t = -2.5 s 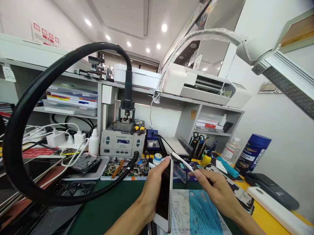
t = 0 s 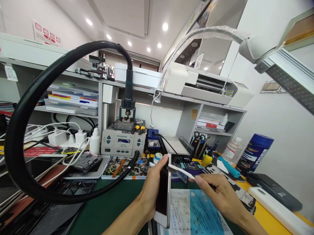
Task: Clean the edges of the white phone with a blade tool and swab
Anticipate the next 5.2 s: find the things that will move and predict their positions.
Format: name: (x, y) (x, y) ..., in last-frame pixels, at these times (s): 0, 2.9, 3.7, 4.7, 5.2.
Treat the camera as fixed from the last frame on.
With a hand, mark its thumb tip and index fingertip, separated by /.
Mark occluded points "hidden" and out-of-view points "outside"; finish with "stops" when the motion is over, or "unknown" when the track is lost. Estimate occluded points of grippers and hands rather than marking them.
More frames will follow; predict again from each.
white phone with black screen: (163, 191) (163, 186) (170, 199) (185, 212) (185, 212)
white cleaning brush: (182, 172) (191, 158) (206, 160) (204, 179) (201, 176)
left hand: (168, 155)/(163, 181) (167, 156)/(168, 175) (165, 194)/(164, 187) (180, 213)/(156, 232) outside
right hand: (195, 176)/(202, 196) (198, 168)/(193, 171) (195, 165)/(193, 165) (191, 177)/(188, 172) (189, 176)/(186, 171)

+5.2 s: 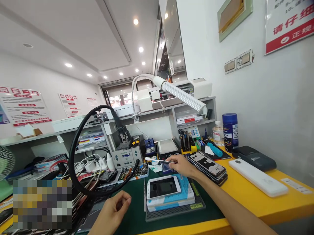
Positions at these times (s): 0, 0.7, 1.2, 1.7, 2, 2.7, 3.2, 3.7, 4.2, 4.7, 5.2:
white phone with black screen: (163, 187) (163, 187) (163, 187) (163, 187) (163, 187) (163, 187) (164, 187) (161, 179) (164, 176) (157, 173) (125, 197)
white cleaning brush: (161, 161) (147, 165) stops
thin blade tool: hidden hidden hidden (158, 162) (176, 148) (188, 131) hidden hidden hidden hidden hidden
left hand: (134, 195)/(130, 206) (138, 165)/(139, 170) (145, 184)/(144, 182) (154, 154)/(155, 156) (159, 152)/(163, 161) (152, 167)/(152, 175) (155, 196)/(156, 182) (151, 182)/(150, 180) (157, 178)/(165, 170) (142, 178)/(144, 170) (128, 182)/(131, 183)
right hand: (166, 165)/(166, 162) (172, 161)/(169, 155) (170, 154)/(170, 151) (159, 165)/(159, 155) (174, 143)/(173, 146) (185, 130)/(187, 129) (179, 130)/(181, 129) (166, 180)/(170, 176) (167, 181)/(172, 180) (158, 175)/(166, 177) (151, 166)/(160, 181)

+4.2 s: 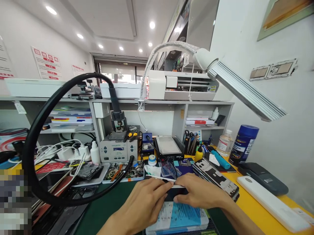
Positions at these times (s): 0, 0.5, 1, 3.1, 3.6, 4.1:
white phone with black screen: (173, 191) (166, 187) (115, 216) (96, 217) stops
left hand: (165, 195)/(175, 184) (145, 192)/(147, 179) (122, 194)/(124, 191) unknown
right hand: (177, 198)/(182, 199) (168, 192)/(177, 195) (162, 179)/(170, 201) (166, 186)/(177, 200) (167, 182)/(175, 199) (168, 182)/(177, 198)

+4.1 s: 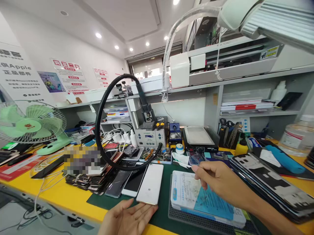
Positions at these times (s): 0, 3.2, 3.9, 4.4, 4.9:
white phone with black screen: hidden (98, 166) (101, 159) (105, 190) (128, 184)
left hand: (137, 198)/(148, 199) (114, 183)/(115, 180) (102, 162)/(94, 163) (103, 200)/(97, 190) (126, 196)/(119, 183)

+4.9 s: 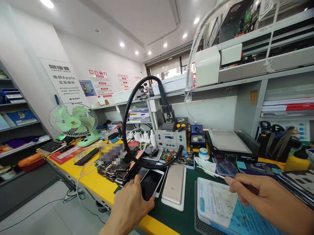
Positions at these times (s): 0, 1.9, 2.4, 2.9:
left hand: (149, 195)/(141, 181) (129, 158)/(127, 155) (110, 154)/(110, 158) unknown
right hand: (228, 179)/(244, 200) (226, 181)/(242, 198) (225, 180)/(241, 199) (221, 207)/(210, 184)

